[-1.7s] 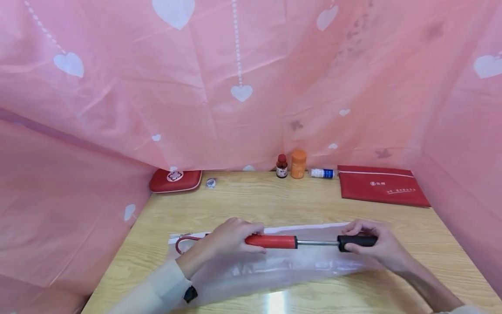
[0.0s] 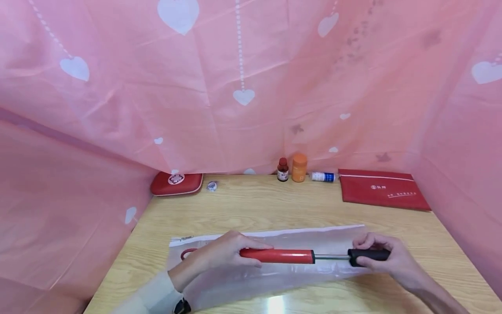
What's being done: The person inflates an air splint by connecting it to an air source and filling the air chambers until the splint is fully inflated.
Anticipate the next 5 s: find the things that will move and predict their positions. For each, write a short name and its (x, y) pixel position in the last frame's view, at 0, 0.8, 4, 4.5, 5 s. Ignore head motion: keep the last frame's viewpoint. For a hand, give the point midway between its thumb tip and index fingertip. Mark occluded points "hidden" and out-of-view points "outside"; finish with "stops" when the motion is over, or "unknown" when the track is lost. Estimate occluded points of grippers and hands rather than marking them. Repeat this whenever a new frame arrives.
red hand pump with black handle: (278, 256) (270, 255) (280, 245) (287, 258) (272, 243)
left hand: (278, 257) (254, 255) (270, 246) (288, 258) (266, 247)
right hand: (363, 253) (372, 254) (364, 248) (338, 253) unknown

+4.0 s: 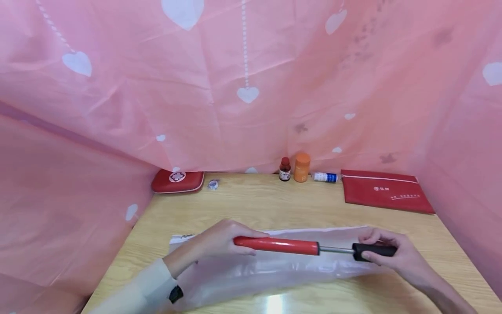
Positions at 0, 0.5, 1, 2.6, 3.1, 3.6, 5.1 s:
red hand pump with black handle: (282, 245) (289, 258) (274, 244) (284, 253) (285, 263) (287, 254) (268, 243)
translucent plastic air splint: (271, 265) (271, 277) (271, 263) (272, 271) (275, 275) (270, 270) (268, 263)
left hand: (272, 247) (290, 259) (268, 247) (271, 258) (286, 264) (275, 256) (260, 247)
right hand: (368, 250) (341, 255) unknown

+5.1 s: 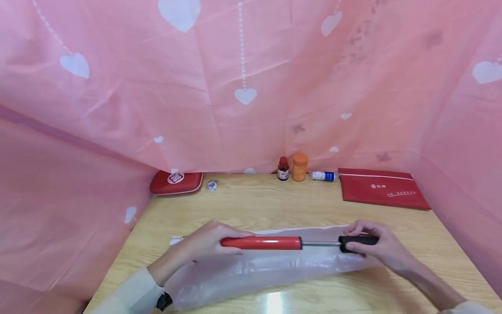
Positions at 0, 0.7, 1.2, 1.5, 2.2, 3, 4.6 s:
red hand pump with black handle: (268, 242) (268, 244) (286, 247) (270, 242) (268, 247) (268, 253) (277, 259)
translucent plastic air splint: (268, 263) (270, 263) (272, 266) (271, 262) (268, 265) (269, 267) (269, 273)
left hand: (260, 246) (262, 246) (275, 252) (263, 247) (259, 252) (262, 259) (264, 262)

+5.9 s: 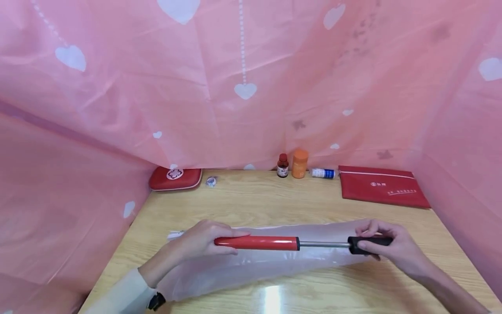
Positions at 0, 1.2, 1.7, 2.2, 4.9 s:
red hand pump with black handle: hidden (284, 249) (284, 249) (273, 245) (269, 250)

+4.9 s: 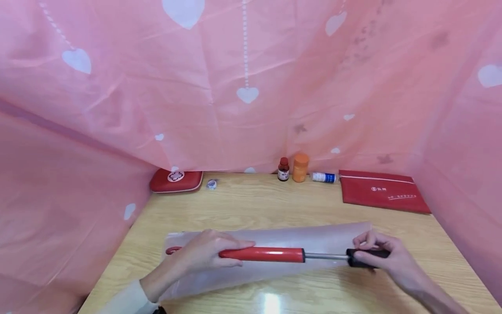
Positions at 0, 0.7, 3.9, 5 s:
red hand pump with black handle: (269, 254) (271, 259) hidden (288, 264)
translucent plastic air splint: (267, 265) (266, 246) hidden (253, 244)
right hand: (365, 252) (351, 257) unknown

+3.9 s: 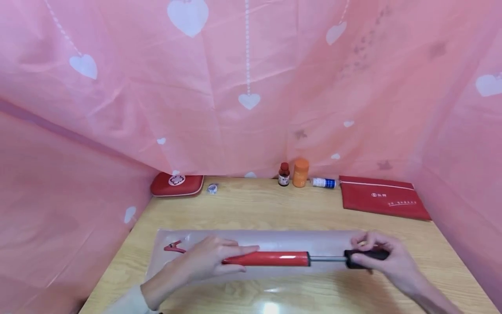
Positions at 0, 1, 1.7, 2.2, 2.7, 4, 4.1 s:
red hand pump with black handle: hidden (288, 269) (286, 263) (290, 261) (271, 253) (292, 262) (286, 256)
translucent plastic air splint: hidden (254, 248) (254, 244) (261, 242) (254, 238) (258, 243) (250, 239)

